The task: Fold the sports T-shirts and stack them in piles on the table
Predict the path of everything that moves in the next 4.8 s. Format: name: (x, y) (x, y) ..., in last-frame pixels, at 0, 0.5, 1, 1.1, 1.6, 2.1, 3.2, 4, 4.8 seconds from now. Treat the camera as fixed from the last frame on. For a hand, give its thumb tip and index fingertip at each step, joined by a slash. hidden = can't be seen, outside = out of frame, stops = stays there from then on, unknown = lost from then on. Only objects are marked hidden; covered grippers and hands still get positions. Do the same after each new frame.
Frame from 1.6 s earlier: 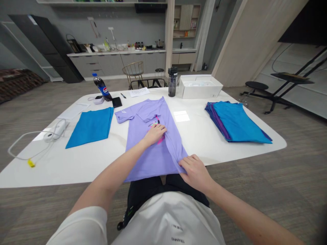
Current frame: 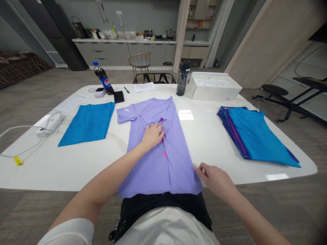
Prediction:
lavender T-shirt with neon print: (158, 140) (159, 140) (159, 140) (160, 140) (157, 138) (155, 131) (161, 135) (163, 137) (161, 142)
left hand: (164, 130)/(163, 128) (149, 109)/(147, 107) (147, 105)/(145, 106) (143, 106)/(142, 106) (123, 110)/(121, 111) (147, 89)/(147, 93) (149, 96)/(149, 96) (160, 109)/(157, 105) (152, 142)/(150, 138)
right hand: (196, 168)/(201, 174) (173, 109)/(172, 107) (169, 98)/(170, 99) (169, 98)/(170, 98) (137, 104)/(135, 101) (147, 94)/(146, 95) (165, 96)/(170, 98) (171, 112)/(175, 113) (162, 135)/(161, 134)

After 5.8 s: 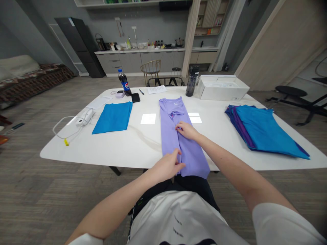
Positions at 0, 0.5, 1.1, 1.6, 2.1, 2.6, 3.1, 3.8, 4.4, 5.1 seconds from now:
lavender T-shirt with neon print: (178, 133) (178, 131) (178, 136) (177, 135) (179, 133) (179, 131) (176, 122) (177, 113) (174, 113) (174, 114)
left hand: (183, 166)/(183, 158) (175, 174)/(173, 168) (163, 177)/(164, 180) (157, 174)/(171, 173) (161, 166)/(171, 172) (169, 156)/(170, 160) unknown
right hand: (178, 130)/(175, 130) (177, 151)/(176, 145) (179, 173)/(181, 172) (200, 168)/(193, 171) (206, 160)/(203, 165) (204, 156)/(204, 159) (188, 115)/(191, 121) (188, 99)/(188, 101) (183, 96)/(184, 98) (176, 104)/(177, 101)

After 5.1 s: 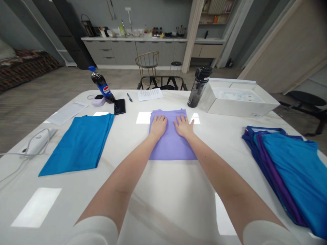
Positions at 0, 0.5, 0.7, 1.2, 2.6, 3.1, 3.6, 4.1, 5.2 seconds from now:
lavender T-shirt with neon print: (171, 134) (170, 134) (170, 134) (171, 138) (173, 168) (172, 179) (171, 176) (214, 202) outside
left hand: (166, 122)/(168, 119) (169, 137)/(168, 132) (168, 140)/(168, 133) (171, 156)/(167, 143) (145, 206)/(147, 203) (151, 162)/(150, 154) (153, 143)/(149, 142) (202, 152)/(200, 150) (235, 151)/(235, 150)
right hand: (174, 121)/(176, 116) (175, 135)/(175, 129) (175, 141)/(175, 133) (175, 153)/(179, 142) (201, 207)/(201, 200) (195, 159)/(195, 154) (185, 142)/(187, 140) (266, 177)/(254, 174) (285, 148)/(282, 141)

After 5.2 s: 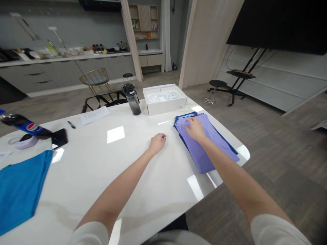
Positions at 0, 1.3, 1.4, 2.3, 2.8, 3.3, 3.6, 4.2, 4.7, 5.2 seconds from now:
blue T-shirt with white logos: (19, 191) outside outside (127, 184) (130, 185) (129, 187) (130, 184) (134, 170) (129, 171) (133, 162)
left hand: (164, 139)/(166, 138) (3, 180)/(11, 177) (29, 175)/(37, 171) (128, 152)/(124, 144) (102, 153)/(101, 147) (106, 156)/(108, 152) (108, 157)/(112, 150) (79, 166)/(85, 158) (95, 161)/(95, 154) (88, 161)/(84, 156)
right hand: (186, 126)/(185, 122) (101, 166)/(104, 164) (101, 163)/(104, 161) (111, 203)/(109, 192) (125, 164)/(127, 161) (105, 148)/(111, 150) (119, 151)/(127, 149) (147, 139)/(148, 138) (117, 156)/(121, 150) (160, 130)/(161, 130)

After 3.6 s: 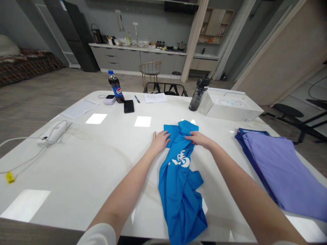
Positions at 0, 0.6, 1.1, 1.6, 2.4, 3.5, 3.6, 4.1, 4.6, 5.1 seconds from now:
blue T-shirt with white logos: (180, 174) (185, 163) (182, 164) (186, 155) (183, 153) (185, 145) (184, 147) (183, 148) (183, 148) (179, 143)
left hand: (168, 138)/(171, 134) (144, 134)/(147, 130) (156, 136)/(155, 130) (150, 134)/(146, 128) (161, 122)/(158, 120) (164, 109)/(165, 108) (164, 109)/(163, 106) (142, 123)/(140, 122) (135, 123)/(133, 122) (146, 116)/(144, 117)
right hand: (183, 137)/(189, 139) (207, 138)/(206, 137) (177, 141)/(180, 137) (224, 134)/(222, 135) (192, 129)/(193, 128) (202, 121)/(202, 120) (202, 120)/(202, 119) (212, 130)/(209, 128) (219, 130)/(219, 128) (204, 121)/(204, 122)

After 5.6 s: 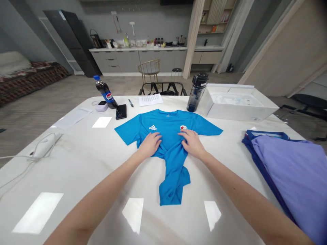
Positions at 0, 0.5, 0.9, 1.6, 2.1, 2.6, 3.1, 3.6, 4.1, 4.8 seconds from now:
blue T-shirt with white logos: (170, 143) (168, 147) (170, 151) (171, 166) (173, 170) (176, 180) (174, 176) (179, 190) (179, 180) (172, 185)
left hand: (160, 138)/(162, 135) (166, 174)/(168, 167) (182, 194)/(179, 184) (156, 214)/(159, 197) (161, 244)/(175, 227) (156, 225)/(163, 219) (151, 225)/(158, 221) outside/(151, 233) (140, 212)/(153, 205) outside/(127, 244)
right hand: (184, 139)/(178, 133) (177, 167)/(171, 165) (194, 172)/(194, 170) (178, 222)/(172, 205) (232, 232)/(217, 225) (212, 242)/(214, 236) outside outside (213, 206)/(217, 199) outside

